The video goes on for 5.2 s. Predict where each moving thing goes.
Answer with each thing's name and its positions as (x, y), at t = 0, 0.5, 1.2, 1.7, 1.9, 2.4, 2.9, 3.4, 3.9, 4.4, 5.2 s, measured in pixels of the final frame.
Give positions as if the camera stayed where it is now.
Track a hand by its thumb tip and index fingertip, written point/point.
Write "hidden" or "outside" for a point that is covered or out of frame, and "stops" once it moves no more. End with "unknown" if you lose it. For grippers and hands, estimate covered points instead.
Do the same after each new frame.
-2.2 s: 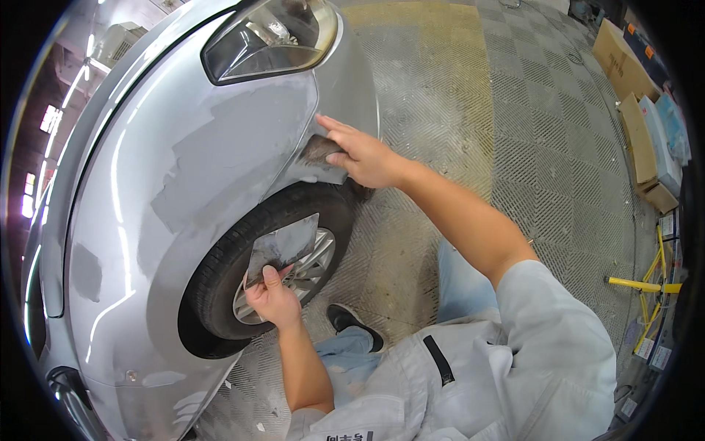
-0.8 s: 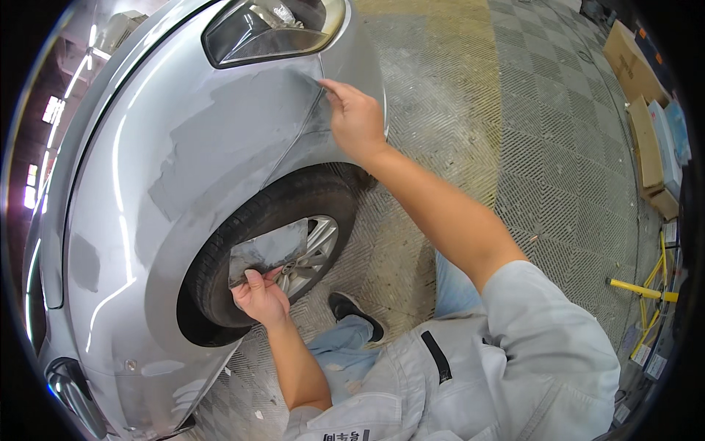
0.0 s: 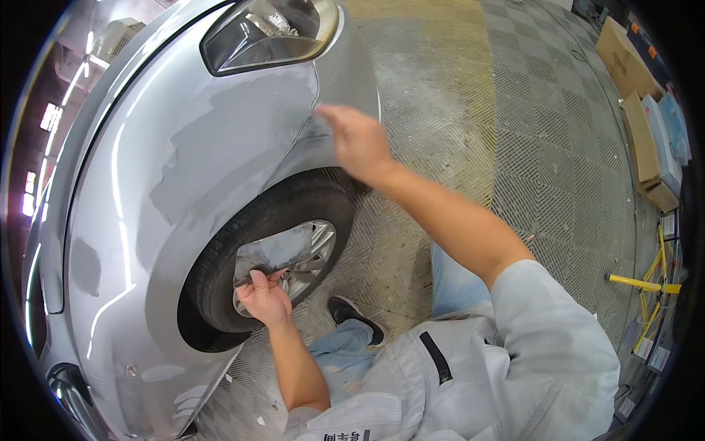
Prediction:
metal putty scraper with dark brown grip edge: (313, 114) (324, 98) (305, 83) (310, 91) (306, 127) (289, 140) (283, 133) (336, 177) (313, 205) (332, 122) (306, 115)
metal putty plate smeared with gray filler: (273, 252) (275, 250) (277, 249) (275, 255) (278, 253) (269, 256) (259, 254) (307, 235) (289, 234) (262, 239) (276, 247)
left hand: (251, 273)/(247, 258) (252, 270)/(248, 255) (253, 268)/(249, 252) (252, 275)/(247, 260) (254, 272)/(250, 258) (246, 277)/(241, 261) (239, 276)/(233, 262) (282, 244)/(280, 235) (280, 239)/(280, 232) (249, 260)/(246, 252) (262, 269)/(258, 259)
right hand: (332, 123)/(319, 108) (343, 117)/(328, 100) (331, 101)/(316, 84) (331, 104)/(312, 83) (335, 134)/(314, 118) (314, 161)/(295, 131) (311, 150)/(293, 124) (346, 184)/(335, 178) (339, 216)/(313, 212) (344, 144)/(333, 130) (322, 130)/(310, 112)

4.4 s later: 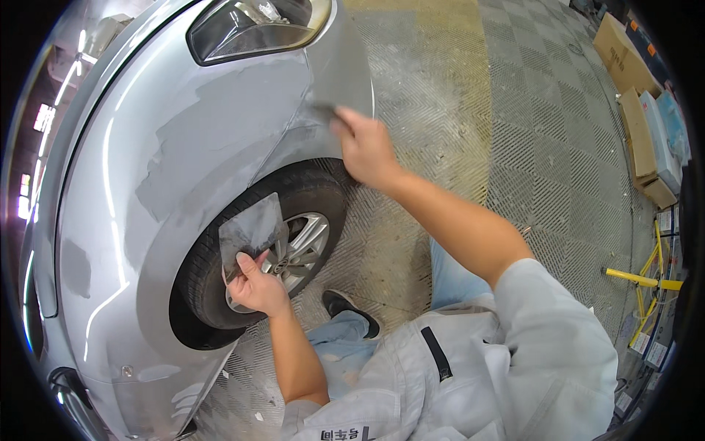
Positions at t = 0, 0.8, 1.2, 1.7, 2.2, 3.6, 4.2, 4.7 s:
metal putty scraper with dark brown grip edge: (323, 111) (297, 104) (300, 63) (283, 156) (278, 172) (338, 194) (329, 178) (278, 158)
metal putty plate smeared with gray filler: (252, 233) (267, 241) (268, 243) (248, 248) (240, 245) (276, 223) (274, 222) (239, 249)
left hand: (239, 255)/(236, 247) (253, 263)/(249, 254) (250, 267)/(246, 257) (229, 276)/(225, 265) (222, 268)/(219, 258) (255, 240)/(252, 230) (252, 244)/(264, 243) (215, 281)/(229, 275)
right hand: (336, 134)/(324, 119) (313, 119)/(301, 101) (320, 83)/(311, 65) (306, 161)/(289, 138) (306, 179)/(286, 160) (343, 188)/(336, 180) (332, 174)/(328, 163) (300, 168)/(281, 151)

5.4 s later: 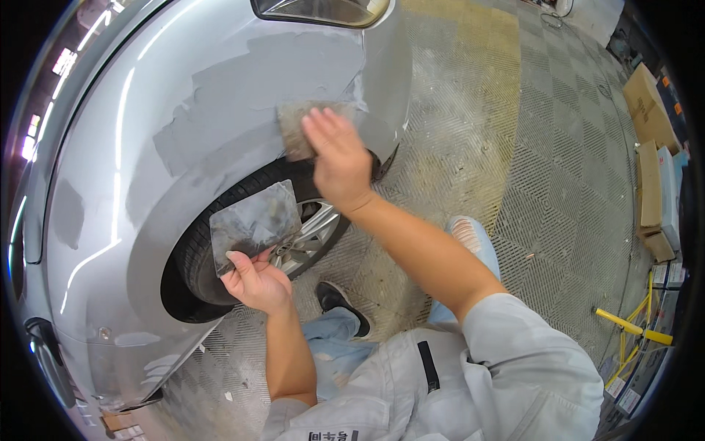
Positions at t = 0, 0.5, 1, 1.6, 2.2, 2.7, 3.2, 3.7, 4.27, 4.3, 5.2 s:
metal putty scraper with dark brown grip edge: (306, 129) (307, 148) (345, 180) (390, 86) (183, 182) (309, 121) (255, 37) (215, 178) (309, 113) (287, 81) (292, 181)
metal putty plate smeared with gray filler: (254, 223) (255, 220) (313, 212) (345, 224) (348, 262) (281, 212) (293, 223) (235, 273) (227, 227) (228, 227) (280, 220)
left hand: (226, 254)/(237, 250) (232, 246)/(234, 237) (289, 216)/(292, 205) (322, 228)/(325, 220) (344, 258)/(346, 246) (250, 228)/(249, 211) (257, 233)/(259, 217) (201, 287)/(196, 267) (208, 245)/(204, 226) (202, 248)/(198, 228) (241, 232)/(238, 215)
right hand: (324, 145)/(309, 124) (323, 163)/(304, 142) (369, 197)/(359, 189) (388, 80)/(381, 72) (217, 168)/(188, 167) (320, 125)/(303, 115) (298, 49)/(269, 37) (241, 174)/(207, 170) (317, 124)/(294, 113) (316, 89)/(294, 76) (322, 199)/(303, 193)

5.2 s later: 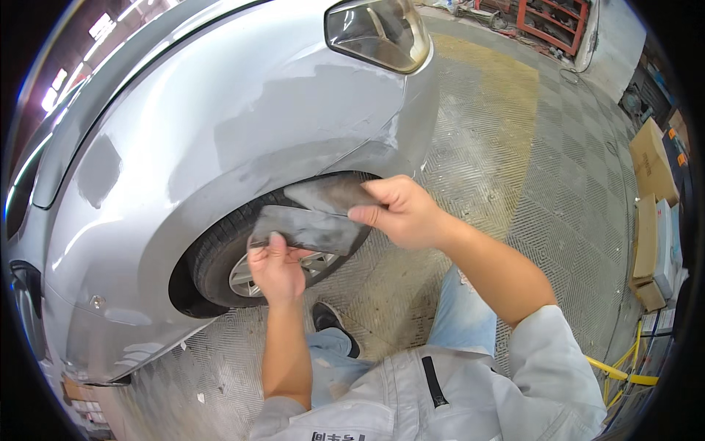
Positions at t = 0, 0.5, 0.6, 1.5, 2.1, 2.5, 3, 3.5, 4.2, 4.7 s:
metal putty scraper with dark brown grip edge: (331, 196) (313, 85) (304, 134) (341, 68) (370, 182) (380, 82) (350, 172) (393, 88) (392, 186) (364, 213)
metal putty plate smeared with gray filler: (306, 230) (278, 239) (276, 242) (283, 236) (326, 231) (284, 231) (300, 233) (303, 232) (347, 225) (324, 212)
left hand: (269, 234)/(268, 218) (242, 248)/(241, 225) (241, 249)/(239, 228) (251, 245)/(249, 226) (300, 234)/(294, 216) (255, 241)/(251, 223) (273, 240)/(267, 223) (275, 238)/(272, 220) (320, 225)/(318, 211) (316, 223)/(309, 207)
right hand: (354, 216)/(338, 208) (343, 94)/(317, 77) (336, 139)/(310, 124) (364, 82)/(347, 68) (380, 201)/(365, 192) (401, 94)/(385, 75) (371, 185)/(360, 169) (412, 102)/(401, 86) (403, 202)/(391, 201) (386, 224)/(361, 216)

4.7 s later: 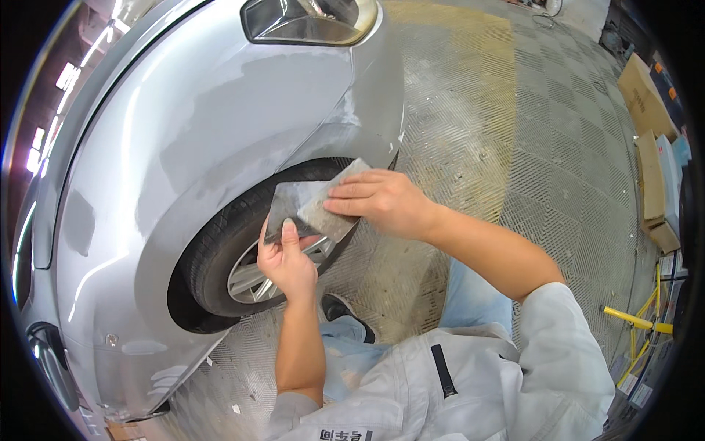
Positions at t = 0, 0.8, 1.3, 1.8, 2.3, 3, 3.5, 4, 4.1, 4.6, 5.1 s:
metal putty scraper with dark brown grip edge: (333, 202) (334, 84) (339, 73) (345, 68) (318, 162) (321, 50) (305, 147) (338, 139) (355, 70) (321, 144) (364, 112)
metal putty plate smeared with gray filler: (294, 208) (287, 226) (287, 227) (289, 229) (276, 228) (277, 229) (272, 235) (258, 220) (267, 224) (277, 234) (270, 215)
left hand: (287, 221)/(279, 207) (265, 247)/(259, 232) (268, 248)/(262, 233) (268, 249)/(263, 236) (254, 246)/(250, 231) (247, 242)/(245, 226) (242, 248)/(238, 230) (231, 234)/(231, 219) (237, 237)/(236, 222) (249, 245)/(245, 227) (245, 229)/(243, 214)
right hand: (359, 208)/(329, 206) (363, 98)/(342, 83) (367, 89)/(349, 72) (367, 89)/(351, 68) (342, 171)/(327, 153) (348, 62)/(330, 49) (333, 145)/(311, 134) (361, 148)/(341, 136) (375, 83)/(356, 66) (352, 147)/(326, 129) (381, 123)/(362, 109)

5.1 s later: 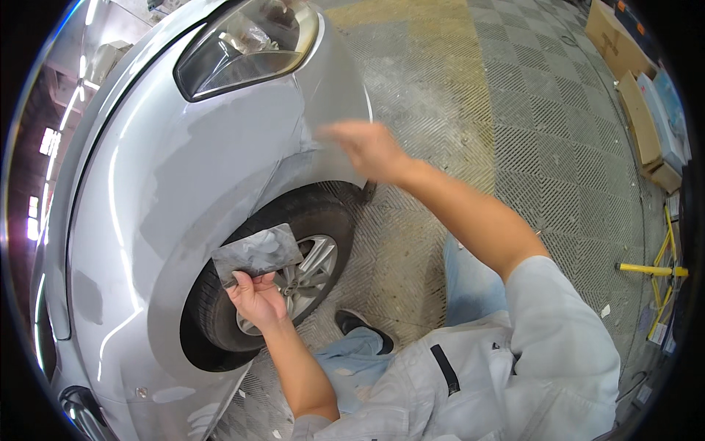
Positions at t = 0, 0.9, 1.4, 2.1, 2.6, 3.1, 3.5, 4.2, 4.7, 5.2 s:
metal putty scraper with dark brown grip edge: (322, 135) (310, 211) (300, 106) (354, 115) (316, 89) (302, 92) (362, 144) (348, 95) (364, 156) (307, 234)
metal putty plate smeared with gray filler: (257, 254) (294, 257) (262, 278) (266, 248) (277, 253) (278, 257) (290, 248) (278, 260) stops
left hand: (236, 272)/(232, 257) (263, 270)/(256, 257) (239, 296)/(233, 280) (242, 268)/(239, 253) (252, 269)/(247, 253) (250, 273)/(246, 257) (263, 262)/(260, 247) (251, 274)/(248, 259) (253, 272)/(251, 262) (268, 270)/(261, 259)
right hand: (342, 141)/(319, 132) (324, 226)/(311, 219) (322, 117)/(310, 100) (356, 134)/(357, 136) (318, 102)/(312, 88) (302, 108)/(299, 92) (362, 145)/(351, 133) (348, 89)/(351, 78) (363, 150)/(360, 136) (333, 235)/(302, 240)

